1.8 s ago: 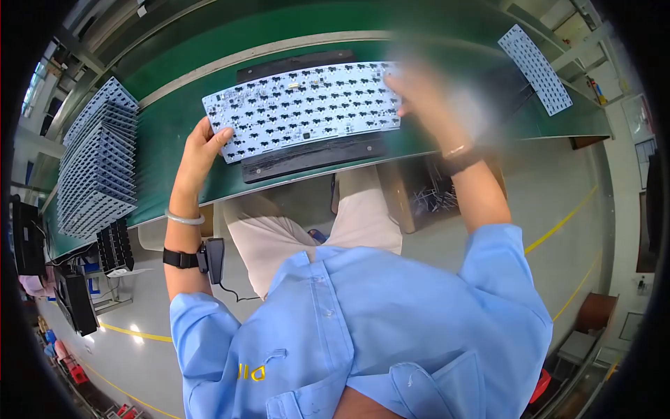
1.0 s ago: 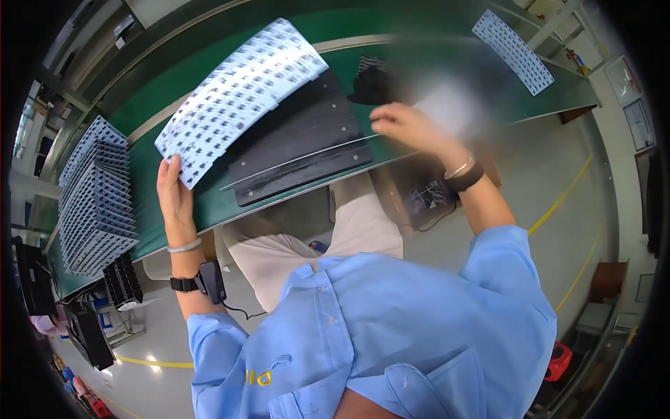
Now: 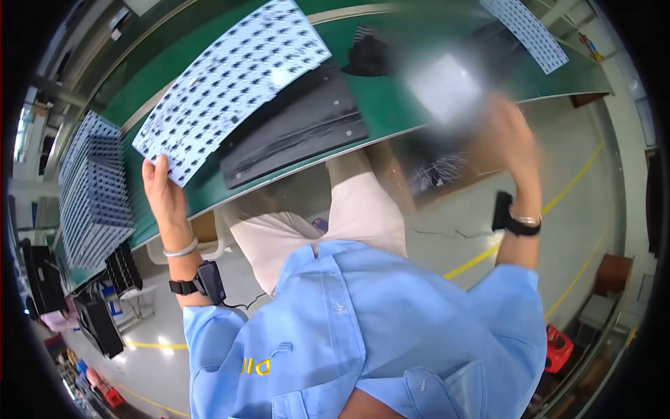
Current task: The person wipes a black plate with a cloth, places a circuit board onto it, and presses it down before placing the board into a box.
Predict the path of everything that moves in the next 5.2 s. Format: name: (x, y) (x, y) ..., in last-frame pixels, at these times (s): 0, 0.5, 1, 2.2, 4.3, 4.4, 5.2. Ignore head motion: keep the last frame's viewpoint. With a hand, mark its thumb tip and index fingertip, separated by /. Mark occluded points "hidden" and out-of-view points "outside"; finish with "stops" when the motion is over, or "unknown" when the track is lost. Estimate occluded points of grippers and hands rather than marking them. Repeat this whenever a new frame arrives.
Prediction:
light blue keyboard circuit board: (230, 86) (223, 100) (220, 114) (216, 110) (164, 88) (155, 99) (150, 107)
black striped cloth: (370, 53) hidden hidden hidden (288, 31) (249, 44) hidden
left hand: (159, 158)/(157, 148) (157, 156)/(154, 149) (150, 167)/(149, 160) (152, 151)/(155, 143) (119, 172)/(122, 164) (117, 173)/(120, 166) (115, 175)/(118, 167)
right hand: (494, 117)/(494, 98) (334, 47)/(345, 55) (329, 68)/(336, 75) (328, 62)/(326, 64) (276, 26)/(271, 5) (240, 49)/(232, 29) (378, 79)/(363, 74)

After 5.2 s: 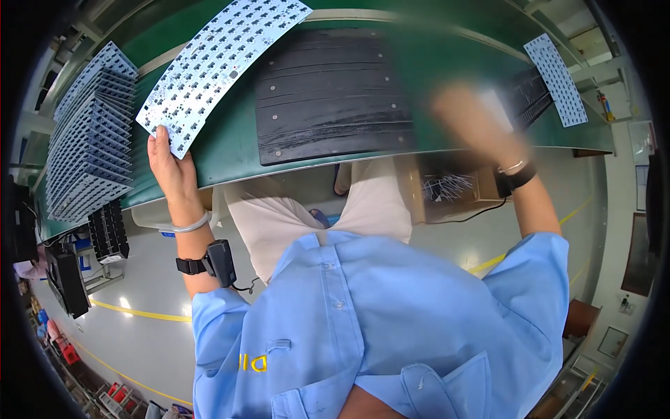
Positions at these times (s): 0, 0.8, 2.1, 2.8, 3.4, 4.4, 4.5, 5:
light blue keyboard circuit board: (215, 65) (312, 40) (557, 71) (553, 70) (551, 69) (558, 70) (564, 78) (564, 78)
left hand: (159, 129)/(162, 120) (174, 108)/(176, 98) (197, 132)/(185, 123) (214, 123)/(202, 116) unknown
right hand: (447, 116)/(437, 108) (451, 41)/(449, 5) (568, 78)/(572, 77) (567, 81)/(569, 78) (563, 78)/(565, 74) (542, 44)/(541, 33) (525, 32)/(519, 20) (467, 87)/(452, 67)

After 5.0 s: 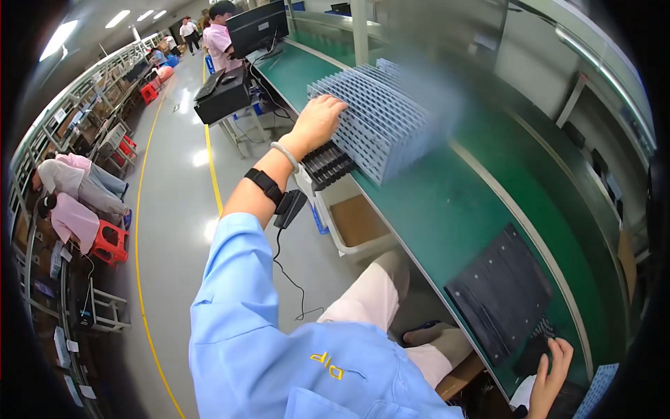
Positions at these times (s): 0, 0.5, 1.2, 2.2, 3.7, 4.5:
light blue keyboard circuit board: (345, 138) (344, 134) (522, 294) (498, 304) (497, 304) (501, 291)
left hand: (329, 111)/(340, 100) (319, 112)/(323, 106) (522, 271)/(548, 272) (459, 257)/(465, 247) (457, 254)/(462, 245) (474, 247)/(468, 241)
right hand: (547, 356)/(553, 341) (530, 346)/(533, 333) (535, 344)/(546, 330) (528, 352)/(529, 347) (527, 352)/(521, 354) (532, 334)/(532, 338)

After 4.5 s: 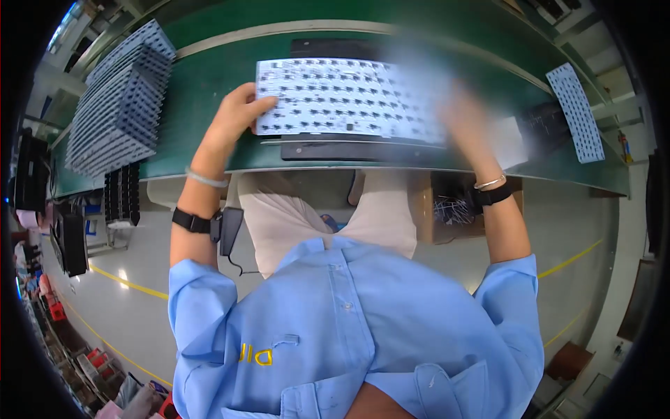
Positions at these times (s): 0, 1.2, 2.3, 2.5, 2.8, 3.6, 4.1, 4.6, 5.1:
light blue keyboard circuit board: (351, 97) (274, 74) (294, 99) (299, 98) (296, 98) (309, 93) (273, 57) (320, 56) (342, 48)
thin board edge strip: (351, 141) (529, 227) hidden hidden hidden hidden hidden hidden hidden
left hand: (273, 99)/(268, 99) (193, 121)/(194, 111) (217, 116)/(215, 105) (222, 115)/(221, 104) (219, 115)/(218, 103) (232, 102)/(234, 99) (192, 103)/(196, 94) (211, 101)/(217, 90) (232, 94)/(241, 84)
right hand: (434, 99)/(442, 101) (586, 267)/(582, 264) (406, 99)/(404, 94) (407, 102)/(406, 97) (405, 100)/(402, 96) (392, 97)/(403, 101) (444, 62)/(444, 52) (413, 75)/(397, 81) (469, 133)/(452, 126)

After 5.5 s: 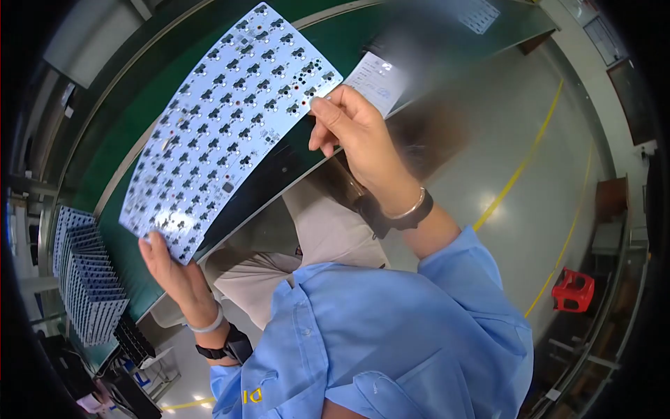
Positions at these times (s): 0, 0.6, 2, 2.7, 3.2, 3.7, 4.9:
light blue keyboard circuit board: (222, 126) (152, 172) (142, 182) (149, 172) (153, 166) (254, 46) outside
black striped cloth: (312, 93) (312, 93) (224, 111) (321, 101) (406, 69) hidden (366, 32)
left hand: (152, 234)/(149, 218) (132, 265)/(131, 260) (141, 266)/(137, 259) (138, 268)/(136, 261) (135, 268)/(130, 263) (140, 201)/(128, 187) (160, 235)/(148, 235)
right hand: (322, 105)/(319, 118) (410, 113)/(415, 113) (254, 100)/(227, 99) (351, 95)/(336, 98) (421, 57)/(411, 62) (287, 17)/outside outside

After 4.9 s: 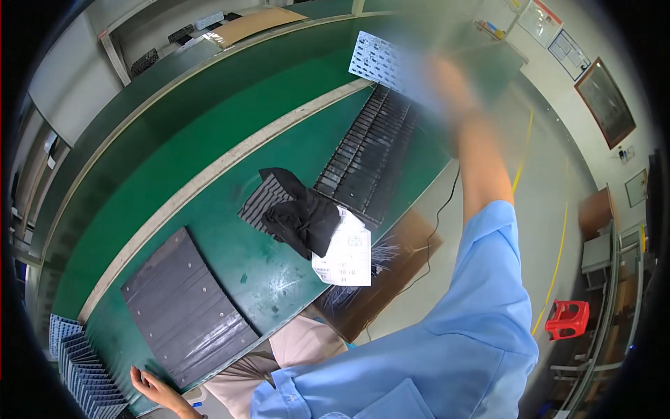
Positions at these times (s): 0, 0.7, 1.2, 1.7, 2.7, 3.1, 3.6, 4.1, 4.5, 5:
light blue keyboard circuit board: (403, 71) (399, 70) (396, 69) (396, 70) (354, 186) stops
light blue keyboard circuit board: hidden hidden hidden hidden hidden hidden hidden (165, 386) (168, 361) (169, 364)
right hand: (422, 67)/(424, 58) (416, 66)/(417, 57) (414, 64)/(414, 54) (419, 66)/(418, 56) (101, 401)/(94, 393) (98, 396)/(94, 387) unknown

